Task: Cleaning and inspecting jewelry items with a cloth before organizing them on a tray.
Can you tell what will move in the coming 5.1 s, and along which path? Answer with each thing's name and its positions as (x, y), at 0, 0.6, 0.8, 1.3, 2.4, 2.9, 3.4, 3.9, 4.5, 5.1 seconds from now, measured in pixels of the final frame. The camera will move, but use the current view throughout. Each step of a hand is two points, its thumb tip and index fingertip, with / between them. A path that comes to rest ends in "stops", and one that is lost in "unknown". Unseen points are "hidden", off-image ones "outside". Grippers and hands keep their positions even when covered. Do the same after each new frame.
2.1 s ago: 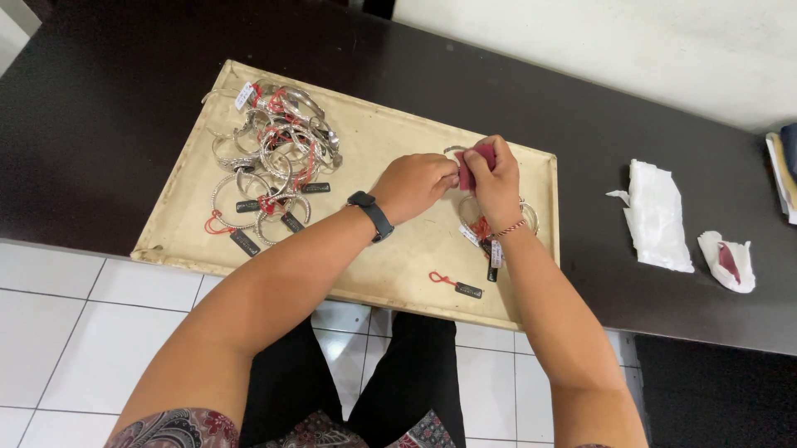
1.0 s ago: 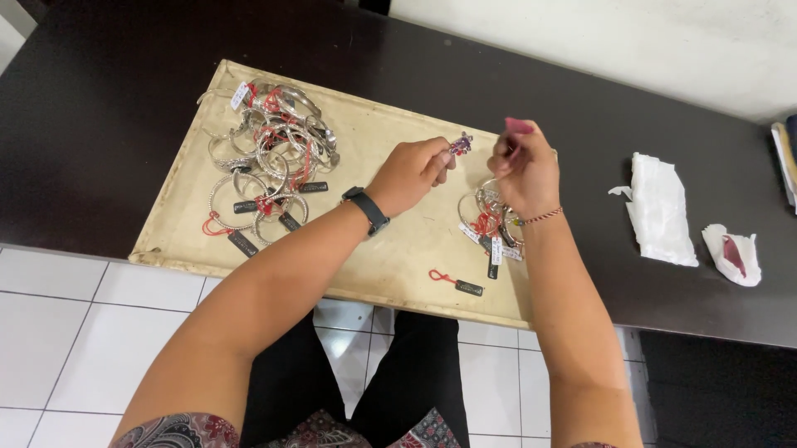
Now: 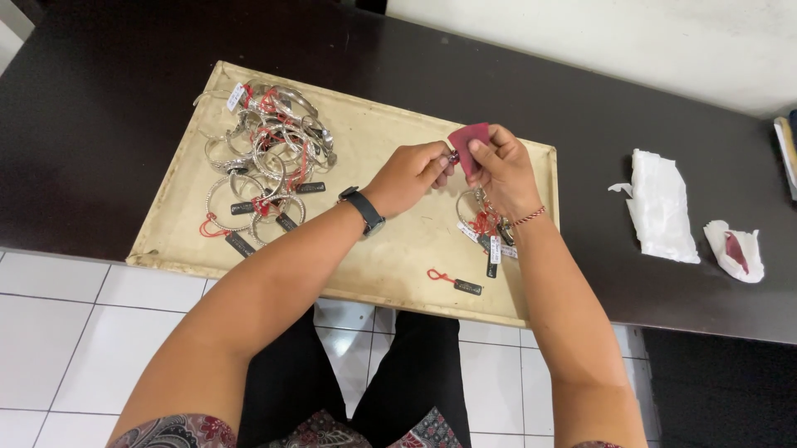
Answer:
maroon polishing cloth: (468, 144) (459, 153) (460, 149) (459, 152) (448, 143) (447, 154) (447, 166) (467, 167) (457, 179) (455, 178)
left hand: (444, 158)/(449, 175) (442, 156)/(448, 173) (444, 161)/(448, 180) (442, 157)/(449, 173) (430, 158)/(444, 159) (446, 166)/(438, 182) (434, 169)/(434, 177) (446, 161)/(434, 179) stops
right hand: (472, 143)/(476, 138) (464, 143)/(468, 137) (465, 143)/(471, 139) (462, 147)/(471, 142) (451, 131)/(467, 136) (450, 138)/(469, 152) (450, 149)/(464, 154) (466, 151)/(481, 150) (449, 161)/(464, 155) (445, 159)/(456, 158)

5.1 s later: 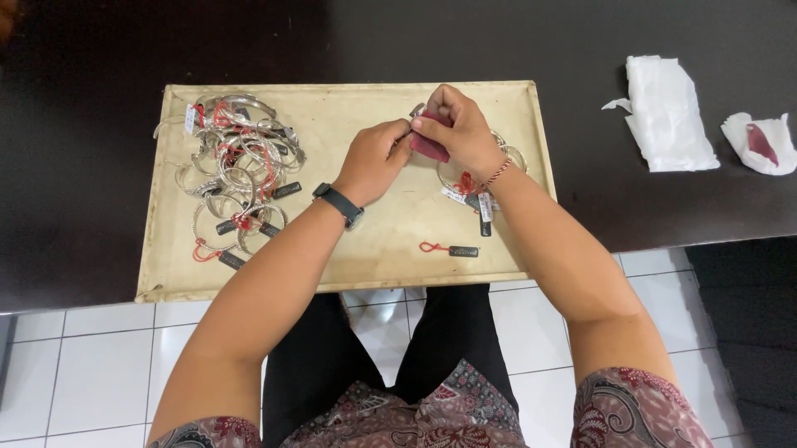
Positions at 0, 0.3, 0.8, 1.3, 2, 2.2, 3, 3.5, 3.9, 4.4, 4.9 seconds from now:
maroon polishing cloth: (431, 138) (431, 139) (477, 122) (437, 127) (419, 123) (417, 130) (420, 126) (422, 129) (425, 135) (427, 133) (428, 128)
silver bangle with purple stones: (417, 117) (416, 115) (410, 107) (415, 135) (405, 139) (405, 147) (406, 152) (402, 127) stops
left hand: (410, 134)/(409, 148) (411, 130)/(413, 146) (404, 121)/(412, 126) (415, 140)/(423, 145) (406, 127)/(411, 144) (400, 127)/(406, 144) (394, 119)/(408, 122) (396, 119)/(407, 111) stops
right hand: (414, 120)/(428, 117) (415, 121)/(426, 114) (473, 106)/(473, 94) (441, 94)/(444, 83) (420, 118)/(423, 105) (413, 132)/(410, 122) (421, 127)/(421, 117) (418, 127)/(419, 116) (421, 129)/(423, 117) (421, 127)/(422, 115) (419, 121)/(423, 116)

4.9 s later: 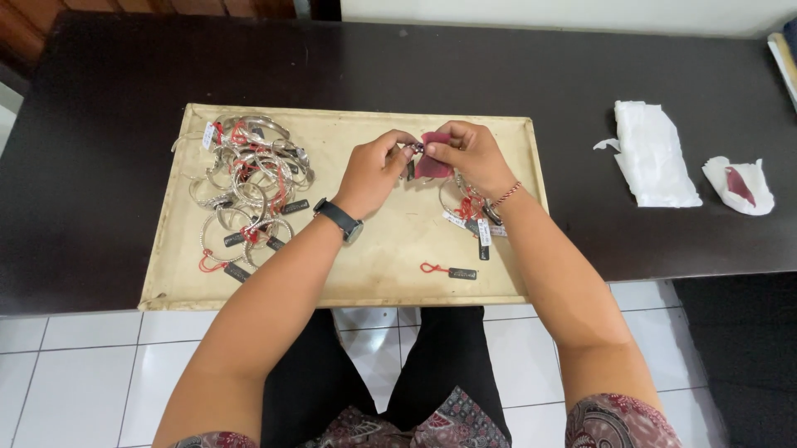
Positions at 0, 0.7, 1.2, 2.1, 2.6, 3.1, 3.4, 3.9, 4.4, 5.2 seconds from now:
maroon polishing cloth: (433, 156) (431, 157) (447, 137) (423, 158) (427, 158) (429, 159) (420, 161) (421, 165) (426, 161) (420, 160)
silver bangle with purple stones: (413, 152) (410, 148) (415, 157) (412, 187) (410, 185) (410, 187) (410, 191) (409, 191) (411, 181) (414, 184)
left hand: (407, 148)/(416, 143) (404, 143)/(414, 141) (402, 142)/(413, 143) (404, 161)/(419, 169) (406, 154)/(417, 168) (406, 156)/(417, 169) (416, 159)/(429, 160) (408, 160)/(418, 164) (405, 149)/(416, 162) (402, 148)/(414, 143)
right hand: (425, 150)/(429, 145) (426, 152)/(426, 145) (445, 131)/(446, 125) (423, 156)/(424, 155) (420, 160)/(421, 154) (421, 162)/(422, 156) (420, 161)/(424, 157) (418, 163)/(419, 158) (421, 157)/(419, 151) (420, 153)/(423, 151)

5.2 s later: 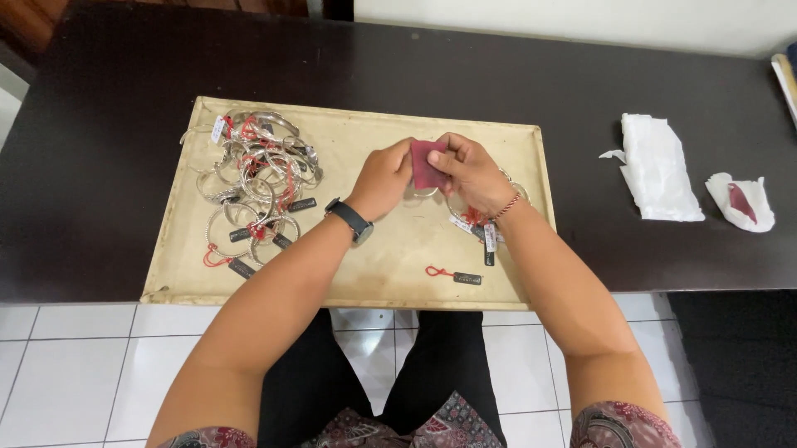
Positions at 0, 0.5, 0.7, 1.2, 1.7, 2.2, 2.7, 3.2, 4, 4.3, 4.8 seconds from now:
maroon polishing cloth: (427, 164) (434, 167) (434, 168) (443, 140) (424, 161) (426, 163) (427, 167) (430, 170) (428, 172) (428, 164) (443, 158)
silver bangle with purple stones: (421, 188) (419, 170) (419, 164) (421, 168) (422, 188) (421, 191) (418, 185) (414, 179) (417, 182) (416, 181) (419, 166)
right hand: (428, 157)/(431, 156) (429, 160)/(430, 153) (431, 156)/(431, 149) (447, 135)/(451, 134) (428, 153)/(429, 150) (429, 154)/(431, 149) (427, 155)/(430, 150) (430, 155)/(428, 148) (426, 161)/(428, 151) (431, 148)/(429, 149) (443, 142)/(445, 133)

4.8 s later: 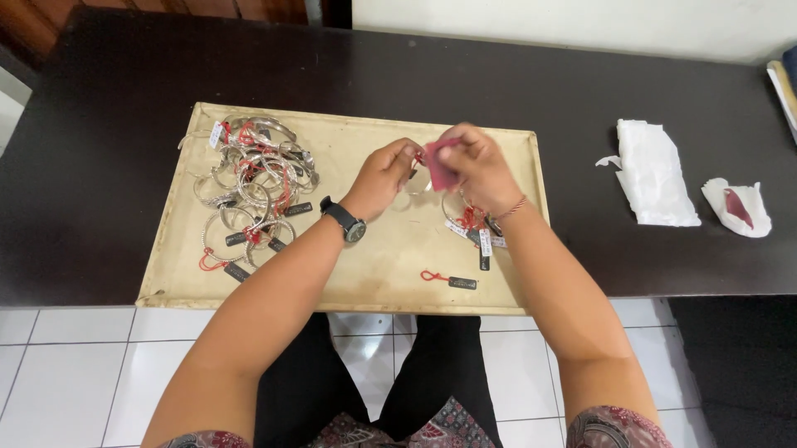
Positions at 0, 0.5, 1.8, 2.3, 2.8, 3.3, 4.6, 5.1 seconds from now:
silver bangle with purple stones: (417, 173) (415, 181) (416, 162) (419, 163) (419, 165) (422, 152) (425, 161) (424, 161)
left hand: (409, 148)/(425, 157) (409, 150)/(425, 162) (410, 150)/(422, 158) (414, 155)/(423, 162) (419, 155)/(426, 155) (420, 153)/(424, 145) (428, 169)/(431, 159) (426, 169)/(430, 161)
right hand: (440, 149)/(442, 140) (428, 158)/(428, 153) (431, 157)/(435, 145) (435, 157)/(439, 145) (438, 153)/(437, 148) (449, 137)/(449, 127) (442, 144)/(434, 139) (438, 143)/(434, 139)

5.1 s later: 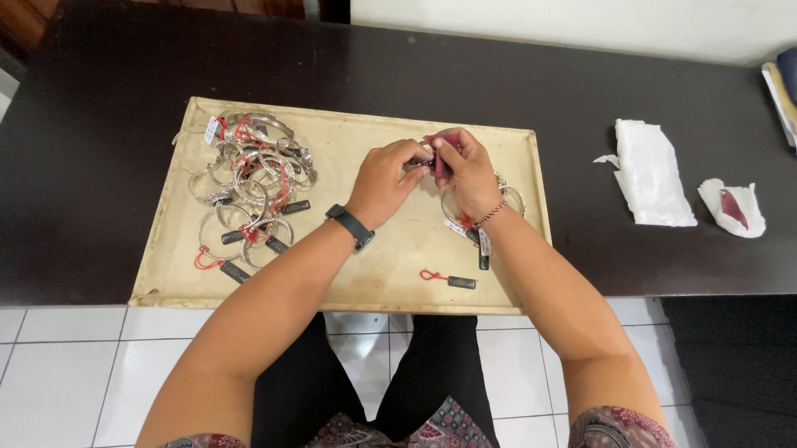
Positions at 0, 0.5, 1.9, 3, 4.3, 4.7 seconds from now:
maroon polishing cloth: (443, 154) (467, 143) (458, 142) (440, 153) (444, 151) (440, 169)
silver bangle with purple stones: (425, 159) (423, 142) (421, 153) (412, 162) (424, 162) (417, 175)
left hand: (426, 167)/(431, 159) (419, 157)/(420, 137) (421, 162)/(415, 130) (421, 169)/(430, 135) (422, 158)/(424, 165) (412, 150)/(416, 171)
right hand: (438, 142)/(434, 137) (463, 136)/(458, 130) (458, 132)/(448, 140) (431, 148)/(437, 147) (428, 155)/(430, 146) (419, 169)/(420, 155)

